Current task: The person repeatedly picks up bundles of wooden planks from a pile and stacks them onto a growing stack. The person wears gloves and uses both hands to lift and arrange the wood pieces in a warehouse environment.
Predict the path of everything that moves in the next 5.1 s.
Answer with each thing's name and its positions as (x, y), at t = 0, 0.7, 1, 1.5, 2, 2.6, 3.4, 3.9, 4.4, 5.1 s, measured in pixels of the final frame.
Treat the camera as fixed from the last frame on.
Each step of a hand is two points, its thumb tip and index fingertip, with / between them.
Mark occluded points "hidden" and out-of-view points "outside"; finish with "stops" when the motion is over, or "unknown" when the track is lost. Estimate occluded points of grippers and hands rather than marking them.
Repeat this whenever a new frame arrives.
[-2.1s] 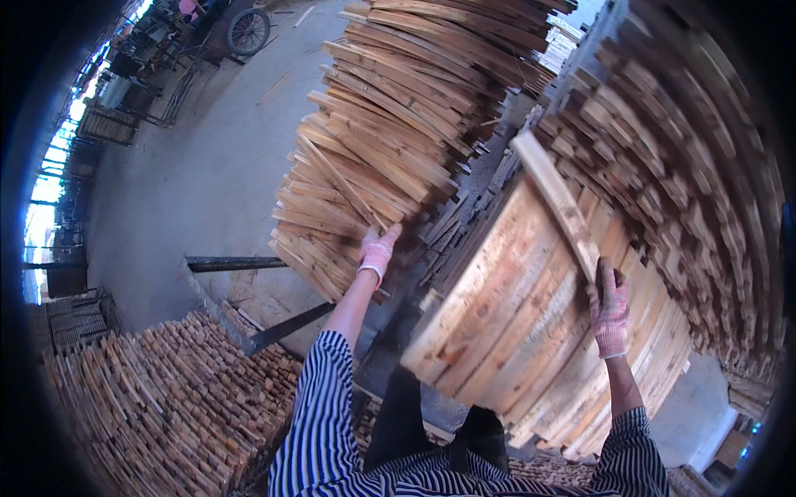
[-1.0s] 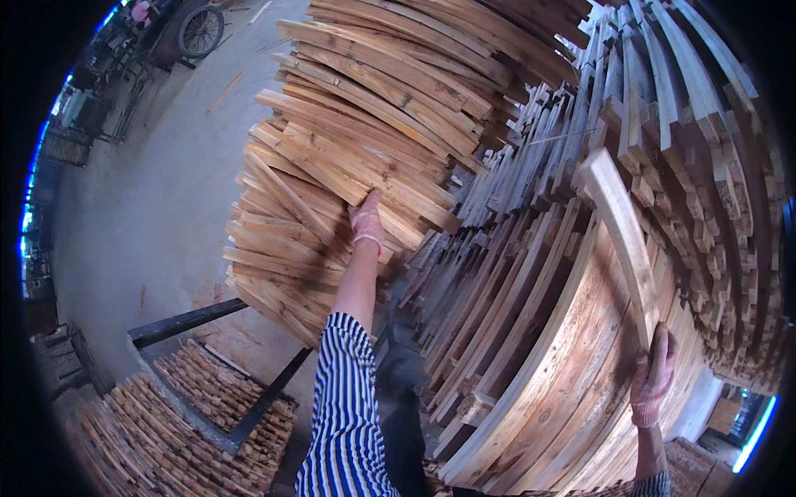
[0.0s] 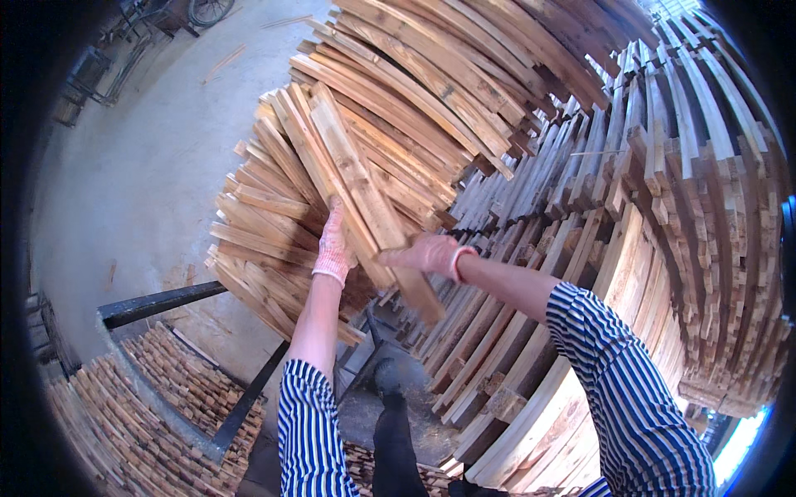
pale wooden plank: (371, 201) (620, 324) hidden (735, 376) (676, 442) (661, 432) hidden hidden hidden hidden
bundle of wooden planks: (333, 186) (630, 345) hidden (733, 405) (667, 445) (624, 437) (643, 447) (638, 442) (666, 446) (663, 435)
light wooden plank: hidden hidden hidden hidden hidden (618, 429) (649, 447) (649, 434) (654, 436) hidden
left hand: (350, 192)/(371, 194) (587, 388)/(538, 322) (695, 409)/(698, 348) (694, 448)/(707, 399) (671, 409)/(653, 403) (637, 416)/(618, 412) (650, 432)/(639, 423) (657, 418)/(638, 417) (636, 454)/(648, 422) (627, 456)/(648, 427)
right hand: (387, 252)/(415, 243) (634, 449)/(590, 341) unknown

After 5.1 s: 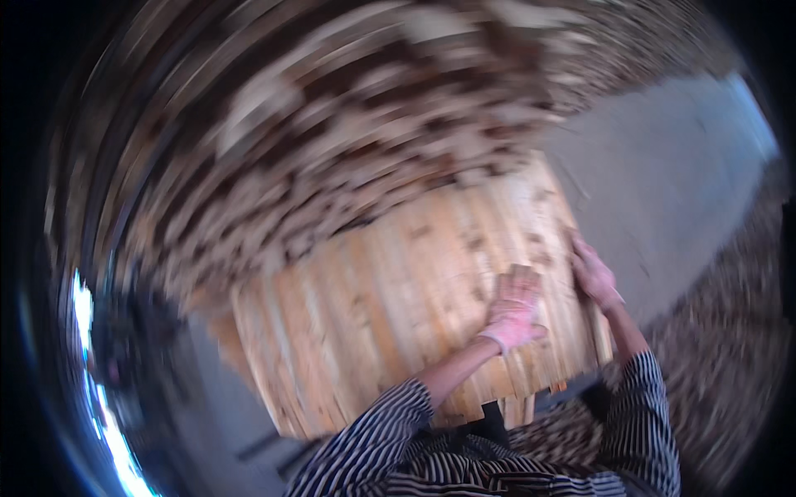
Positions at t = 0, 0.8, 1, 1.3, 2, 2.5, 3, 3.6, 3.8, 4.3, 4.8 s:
bundle of narrow knotty slats: hidden hidden hidden hidden (258, 353) (250, 391) (274, 424) (307, 454) (291, 449) (194, 408) (202, 357)
orange-brown wooden plank: hidden hidden hidden hidden hidden hidden hidden (256, 353) (237, 367) (196, 396) (180, 367)
left hand: (544, 330)/(534, 273) (251, 381)/(251, 380) (278, 366)/(285, 368) (272, 333)/(279, 346) (274, 348)/(279, 356) (260, 404)/(268, 398) (260, 426)/(273, 418) (283, 427)/(295, 419) (271, 425)/(279, 420) (191, 405)/(188, 386) (252, 357)/(243, 333)
right hand: (572, 259)/(573, 235) (296, 333)/(277, 316) (257, 328)/(241, 315) (258, 330)/(242, 314) (259, 325)/(247, 312) (247, 389)/(260, 381) (261, 420)/(274, 404) (288, 356)/(287, 334) (253, 380)/(263, 373) (247, 433)/(247, 403) (229, 391)/(220, 353)

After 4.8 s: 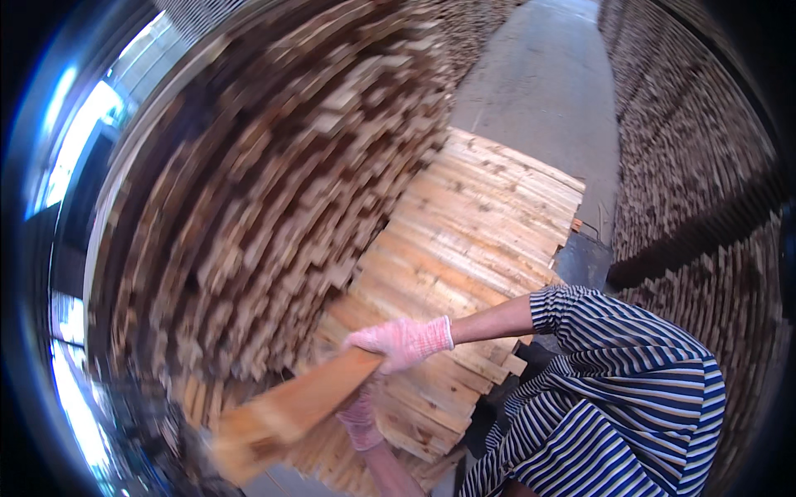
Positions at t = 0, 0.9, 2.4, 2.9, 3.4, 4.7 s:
bundle of narrow knotty slats: (311, 420) (434, 319) hidden hidden hidden (438, 338)
orange-brown wooden plank: (305, 400) (611, 253) (606, 169) (566, 110) (528, 176) (529, 177)
left hand: (365, 378)/(340, 367) (437, 350)/(406, 330) (531, 175)/(512, 161) (525, 182)/(506, 167) (527, 185)/(509, 169) (483, 185)/(492, 183)
right hand: (374, 380)/(345, 350) (601, 261)/(601, 259) (603, 182)/(601, 189) (551, 97)/(560, 105) (515, 167)/(519, 173) (553, 204)/(534, 191)

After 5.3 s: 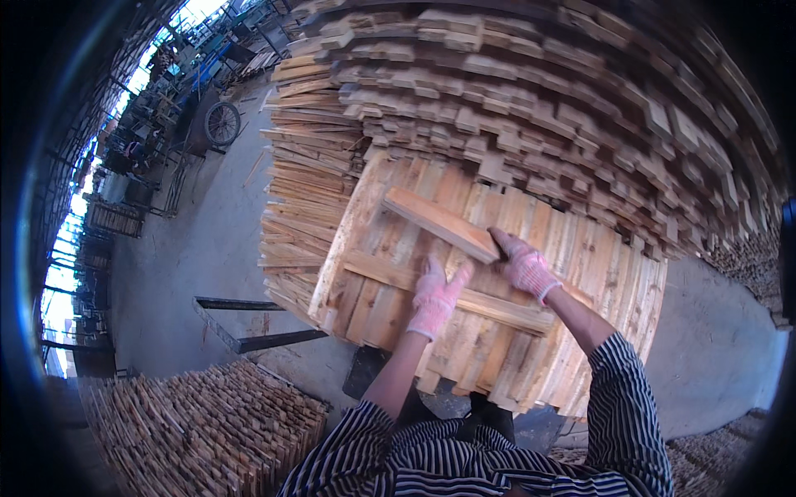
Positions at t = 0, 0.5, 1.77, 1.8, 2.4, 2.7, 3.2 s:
bundle of narrow knotty slats: (448, 294) (437, 291) (612, 257) (608, 256) (605, 254) (597, 246) (449, 215)
orange-brown wooden plank: (479, 244) (432, 193) (454, 197) (457, 198) (451, 190) (434, 197) (384, 188)
left hand: (463, 273)/(438, 249) (426, 296)/(434, 276) (426, 208)/(430, 181) (426, 208)/(430, 181) (436, 195)/(441, 183) (434, 201)/(436, 189) (282, 287)/(260, 280)
right hand: (492, 265)/(490, 233) (454, 204)/(445, 181) (612, 264)/(612, 251) (609, 262)/(609, 250) (609, 261)/(611, 243) (609, 265)/(612, 234) (338, 234)/(327, 200)

